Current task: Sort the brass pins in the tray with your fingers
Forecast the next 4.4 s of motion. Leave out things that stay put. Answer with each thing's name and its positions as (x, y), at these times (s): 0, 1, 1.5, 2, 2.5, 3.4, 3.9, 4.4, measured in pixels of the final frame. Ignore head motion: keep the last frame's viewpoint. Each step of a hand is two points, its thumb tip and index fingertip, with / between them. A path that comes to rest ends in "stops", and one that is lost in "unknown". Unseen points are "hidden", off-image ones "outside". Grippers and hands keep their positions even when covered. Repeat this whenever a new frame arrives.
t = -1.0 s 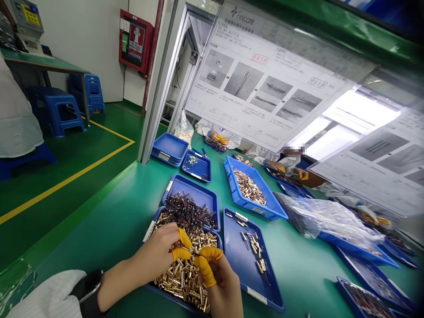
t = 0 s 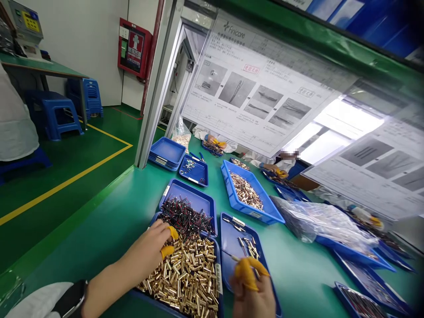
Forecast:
small wired component: hidden (188, 264) (191, 276) (204, 267) (190, 265) (198, 278) (221, 265) (239, 255)
brass sleeve: hidden hidden hidden hidden (187, 259) (192, 274) (222, 267) (245, 261)
left hand: (166, 247)/(175, 247) (182, 261)/(189, 262) (186, 265)/(184, 270) (158, 263)/(172, 278) (167, 255)/(185, 261) (178, 269)/(185, 273) (174, 279)/(180, 286) (178, 287)/(198, 287)
right hand: (240, 261)/(244, 260) (188, 268)/(187, 268) (195, 274)/(187, 275) (204, 271)/(203, 263) (190, 268)/(184, 273) (211, 272)/(194, 264) (185, 288)/(181, 267) (242, 259)/(249, 260)

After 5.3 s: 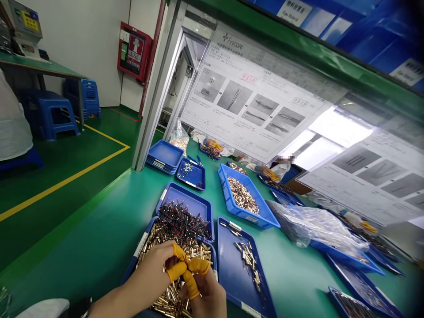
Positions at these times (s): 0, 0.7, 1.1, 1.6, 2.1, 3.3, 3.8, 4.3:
left hand: (179, 265)/(185, 270) (183, 265)/(187, 255) (182, 262)/(187, 259) (181, 261)/(187, 259) (178, 262)/(186, 263) (172, 282)/(179, 283) (150, 247)/(158, 242) (177, 258)/(178, 256)
right hand: (182, 272)/(184, 273) (186, 275)/(187, 267) (191, 272)/(187, 282) (191, 274)/(182, 275) (191, 274)/(185, 275) unknown

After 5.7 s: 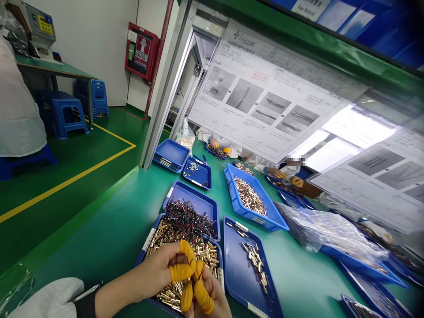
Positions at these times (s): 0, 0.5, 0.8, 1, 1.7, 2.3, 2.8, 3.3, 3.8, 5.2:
small wired component: (193, 277) (200, 275) (196, 274) (195, 271) (193, 267) (191, 270) (197, 273) (195, 266) (187, 280) (191, 269)
brass sleeve: hidden hidden hidden hidden (189, 263) (187, 264) (192, 272) (190, 264) hidden hidden
right hand: (195, 277)/(186, 273) (201, 268)/(197, 283) (196, 267)/(192, 284) (194, 269)/(193, 277) (193, 273)/(189, 279) (190, 275)/(188, 282) (196, 272)/(192, 273) (196, 273)/(194, 267) (183, 278)/(189, 292) (192, 270)/(190, 272)

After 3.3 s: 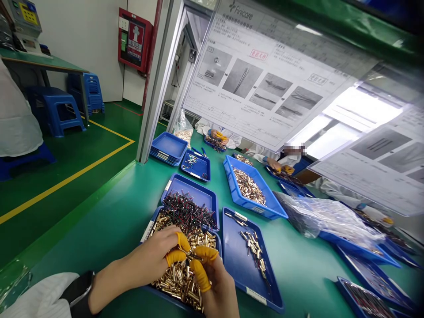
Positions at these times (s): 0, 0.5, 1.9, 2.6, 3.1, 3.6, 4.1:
small wired component: (193, 256) (186, 270) (189, 259) (196, 263) (196, 260) (195, 262) (194, 258)
left hand: (180, 249)/(186, 255) (173, 259)/(173, 272) (180, 252)/(187, 253) (178, 248)/(182, 248) (164, 258)/(176, 271) (173, 256)/(187, 263) (189, 245)/(189, 244)
right hand: (194, 263)/(192, 257) (181, 268)/(188, 280) (190, 260)/(188, 262) (195, 261)/(196, 264) (193, 259)/(195, 267) (192, 261)/(197, 269) (190, 262)/(187, 255)

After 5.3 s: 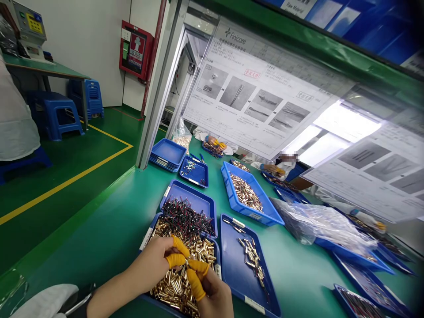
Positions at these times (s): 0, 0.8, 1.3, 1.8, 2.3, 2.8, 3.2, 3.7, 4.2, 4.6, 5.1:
brass sleeve: (187, 261) (187, 269) hidden hidden hidden hidden hidden hidden hidden hidden hidden
small wired component: hidden hidden hidden hidden (185, 263) (190, 266) (191, 275) (196, 271) (201, 265) (191, 266) (193, 268)
left hand: (185, 259)/(189, 258) (181, 268)/(186, 265) (187, 288)/(187, 283) (144, 243)/(158, 245) (163, 262)/(175, 273) (184, 262)/(188, 265) (193, 272)/(190, 273) (161, 266)/(170, 284) (151, 267)/(175, 275) (183, 254)/(188, 253) (182, 266)/(189, 267)
right hand: (188, 270)/(185, 267) (190, 269)/(189, 279) unknown

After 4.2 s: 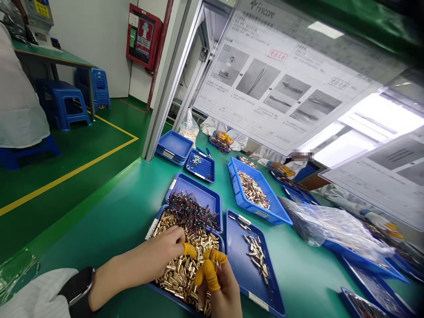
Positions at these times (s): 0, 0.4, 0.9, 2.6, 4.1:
small wired component: (207, 259) (197, 260) (198, 261) hidden hidden
brass sleeve: hidden (193, 253) (194, 261) (215, 259) (249, 261)
left hand: (156, 257)/(180, 267) (189, 247)/(193, 246) (188, 258)/(194, 260) (169, 231)/(181, 234) (196, 252)/(193, 256)
right hand: (205, 259)/(202, 261) (197, 265)/(193, 265) (198, 264)/(197, 256) (211, 259)/(215, 251) (199, 258)/(195, 254)

